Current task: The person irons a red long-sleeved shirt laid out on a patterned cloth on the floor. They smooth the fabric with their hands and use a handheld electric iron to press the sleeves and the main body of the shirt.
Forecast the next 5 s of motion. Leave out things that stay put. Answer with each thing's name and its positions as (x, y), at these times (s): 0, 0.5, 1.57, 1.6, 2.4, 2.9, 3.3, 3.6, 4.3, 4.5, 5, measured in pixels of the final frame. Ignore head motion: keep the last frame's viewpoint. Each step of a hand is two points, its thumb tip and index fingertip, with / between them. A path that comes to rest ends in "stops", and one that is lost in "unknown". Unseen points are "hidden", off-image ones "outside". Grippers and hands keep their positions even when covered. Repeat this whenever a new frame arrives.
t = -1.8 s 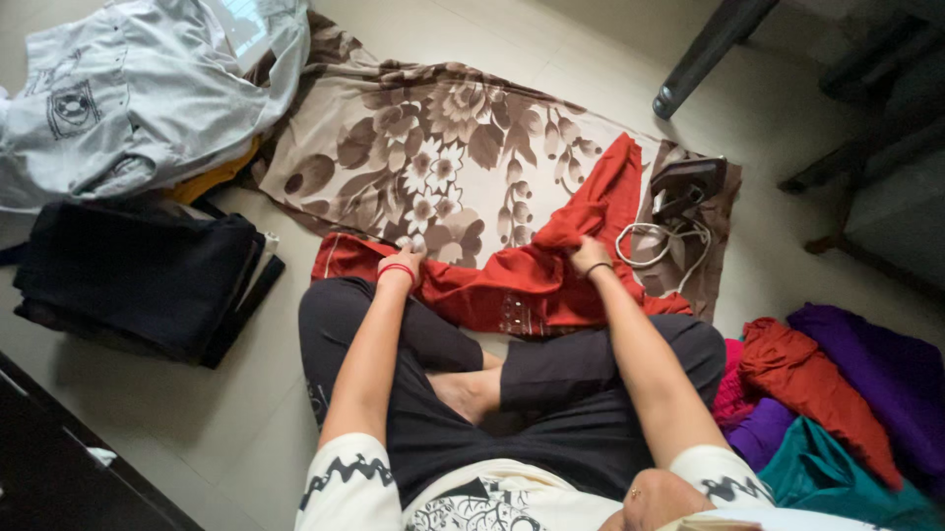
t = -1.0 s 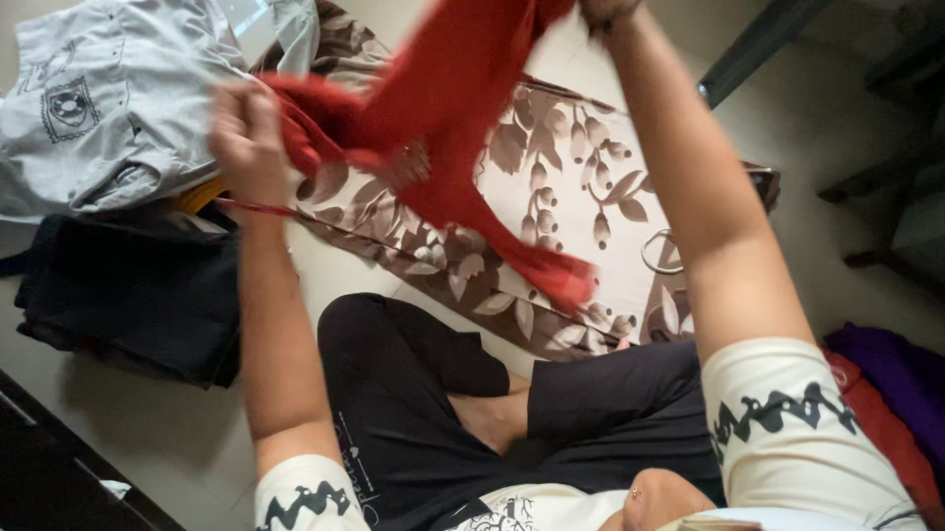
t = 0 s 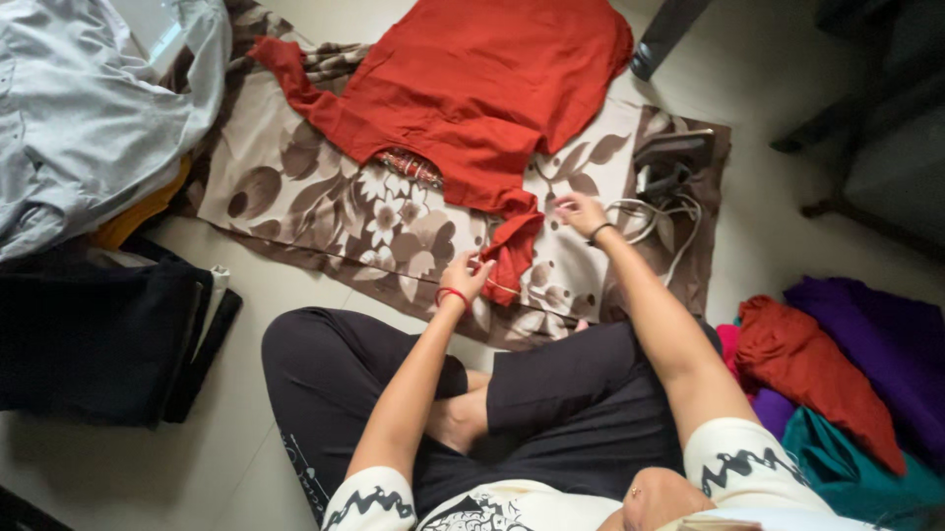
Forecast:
red long-sleeved shirt: (480, 81) (489, 75) (466, 88) (468, 88) (476, 119) (470, 109) (469, 115) (464, 106) (464, 119) stops
black electric iron: (672, 159) (672, 159) (672, 159) (672, 159) (672, 159) (672, 159) (672, 159) (672, 159) (672, 159) (689, 163) (701, 144)
left hand: (491, 265)/(476, 256) (519, 263)/(522, 260) (451, 210)/(461, 214) (451, 214)/(463, 218) (383, 247)/(364, 248) (518, 179)/(507, 165) (530, 183)/(520, 167) (576, 287)/(571, 264) (620, 317)/(621, 306) (586, 294)/(586, 286) (622, 315)/(626, 309)
right hand: (553, 208)/(552, 201) (529, 255)/(542, 249) (576, 241)/(573, 234) (576, 245)/(575, 237) (580, 258)/(571, 256) (561, 241)/(558, 242) (582, 215)/(584, 212) (572, 239)/(589, 235) (628, 226)/(636, 223) (648, 193)/(684, 184) (663, 152)/(667, 155)

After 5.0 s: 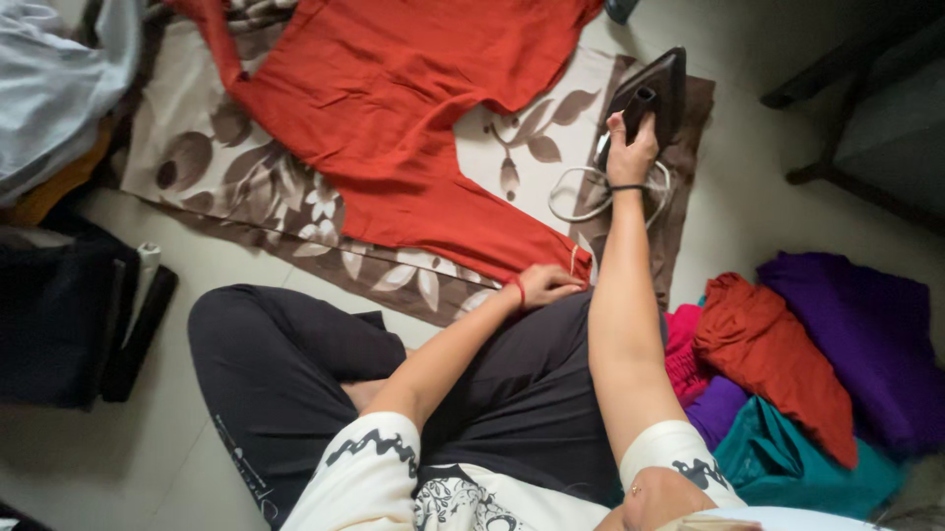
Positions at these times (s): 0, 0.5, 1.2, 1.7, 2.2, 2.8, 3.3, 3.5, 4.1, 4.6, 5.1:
black electric iron: (644, 106) (490, 231) (616, 162) (538, 206) (490, 268) (458, 264) (450, 261) (464, 242) (476, 267) (465, 240) (428, 198)
left hand: (574, 291)/(580, 284) (447, 265)/(456, 264) (580, 253)/(552, 209) (635, 272)/(626, 262) (366, 235)/(358, 227) (353, 210)/(350, 212) (357, 215)/(354, 214) (357, 214)/(354, 214) stops
right hand: (617, 113)/(624, 116) (493, 192)/(510, 181) (674, 129)/(661, 127) (537, 159)/(548, 172) (497, 262)/(519, 242) (494, 283)/(520, 259) (483, 291)/(508, 258) (485, 256)/(514, 234) (501, 296)/(522, 265) (478, 246)/(505, 228) (435, 203)/(469, 189)

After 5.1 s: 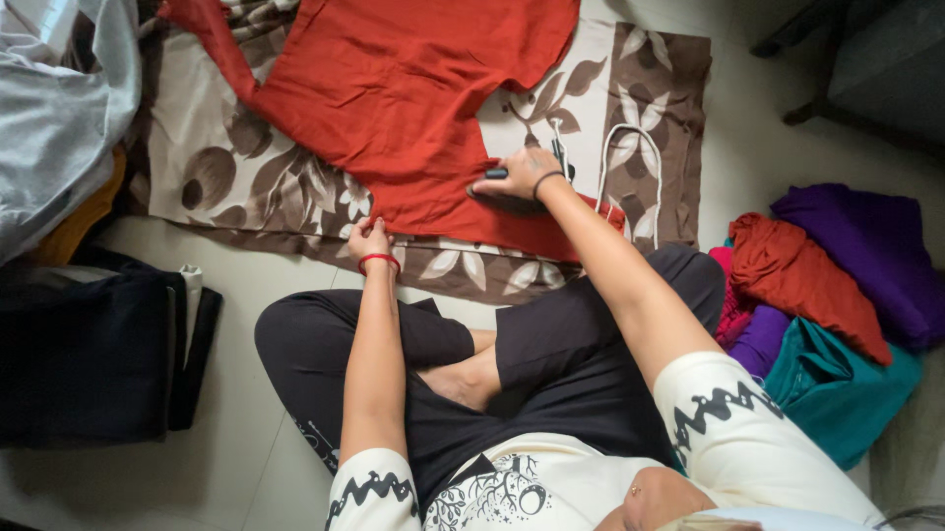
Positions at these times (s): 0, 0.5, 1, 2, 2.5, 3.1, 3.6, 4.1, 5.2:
red long-sleeved shirt: (416, 74) (419, 72) (424, 69) (412, 64) (431, 69) (431, 62) (436, 63) (436, 72) (430, 88)
black electric iron: (511, 183) (505, 206) (517, 226) (521, 202) (479, 218) (526, 230) (564, 125) (582, 143) (572, 156)
left hand: (380, 217)/(373, 215) (380, 216)/(373, 213) (387, 234)/(376, 222) (379, 235)/(363, 218) (391, 223)/(381, 217) (379, 231)/(371, 225) (385, 233)/(371, 225) (383, 227)/(378, 223) (416, 241)/(417, 243)
right hand: (477, 193)/(503, 176) (477, 229)/(505, 205) (485, 246)/(511, 224) (482, 172)/(524, 175) (438, 230)/(463, 211) (493, 249)/(517, 228) (611, 96)/(589, 132) (654, 117)/(603, 136) (637, 223)/(660, 224)

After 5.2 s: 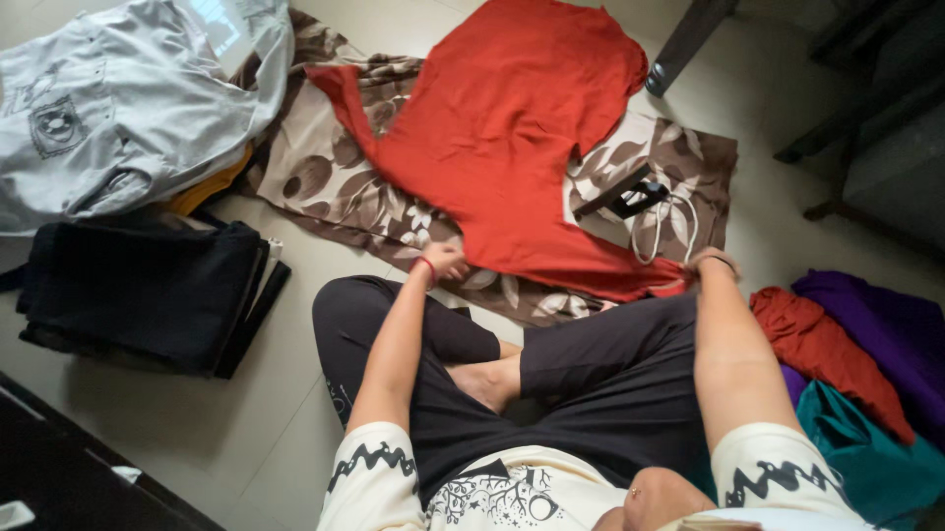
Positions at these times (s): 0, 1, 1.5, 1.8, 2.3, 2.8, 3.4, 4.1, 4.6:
black electric iron: (623, 196) (623, 196) (623, 196) (623, 196) (623, 196) (623, 196) (627, 193) (589, 163) (544, 198)
left hand: (472, 256)/(472, 259) (436, 197)/(450, 213) (399, 201)/(403, 200) (375, 197)/(385, 181) (403, 221)/(381, 210) (424, 241)/(402, 217) (505, 261)/(503, 242) (528, 310)/(528, 290) (483, 259)/(481, 256)
right hand: (674, 271)/(696, 276) (491, 277)/(485, 265) (497, 273)/(492, 267) (499, 275)/(495, 271) (487, 279)/(483, 266) (494, 277)/(493, 265) (635, 210)/(654, 211) (587, 163)/(610, 155) (555, 152)/(552, 164)

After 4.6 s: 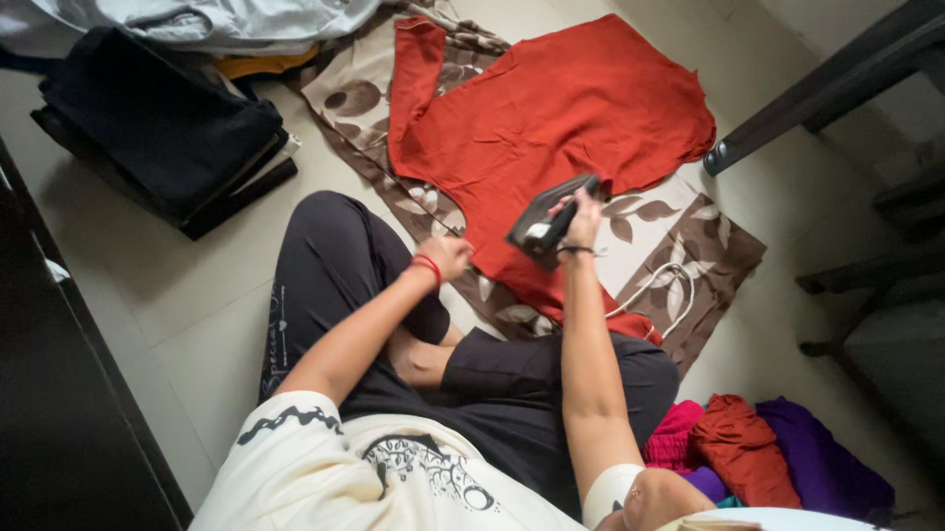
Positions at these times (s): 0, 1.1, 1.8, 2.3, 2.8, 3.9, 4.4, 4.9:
black electric iron: (551, 221) (518, 222) (522, 196) (499, 227) (511, 199) (495, 227) (512, 164) (486, 195)
left hand: (469, 253)/(469, 250) (438, 187)/(443, 175) (441, 195)/(442, 178) (440, 192)/(445, 170) (441, 183)/(445, 164) (424, 168)/(424, 146) (426, 167)/(425, 148) (386, 139)/(389, 131)
right hand: (583, 185)/(575, 195) (552, 198)/(551, 211) (556, 174)/(555, 188) (527, 204)/(529, 216) (543, 181)/(544, 193) (525, 210)/(527, 222) (539, 140)/(541, 152) (509, 178)/(515, 188)

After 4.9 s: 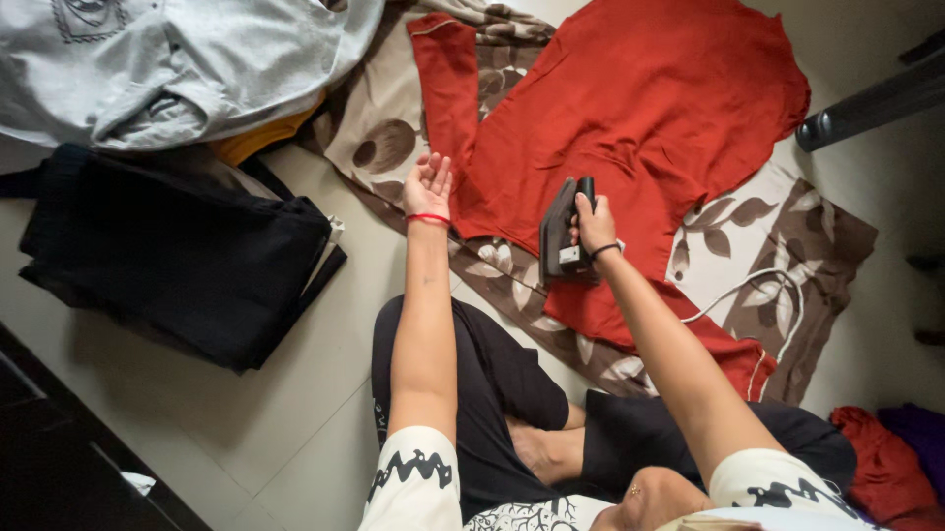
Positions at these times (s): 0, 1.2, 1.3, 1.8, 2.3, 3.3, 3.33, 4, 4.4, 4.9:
black electric iron: (565, 233) (564, 235) (563, 238) (500, 216) (505, 228) (482, 203) (485, 203) (560, 214) (595, 172) (530, 196)
left hand: (425, 166)/(426, 155) (412, 174)/(419, 174) (411, 180)/(420, 181) (410, 178)/(416, 182) (389, 176)/(396, 179) (388, 174)/(388, 167) (388, 173)/(389, 166) (485, 172)/(480, 162) (511, 224)/(493, 175) (452, 187)/(443, 169)
right hand: (579, 196)/(584, 204) (558, 206)/(568, 217) (552, 217)/(566, 218) (483, 218)/(493, 201) (488, 233)/(495, 210) (462, 186)/(480, 177) (465, 189)/(482, 179) (548, 202)/(559, 192) (595, 132)/(613, 142) (542, 154)/(539, 168)

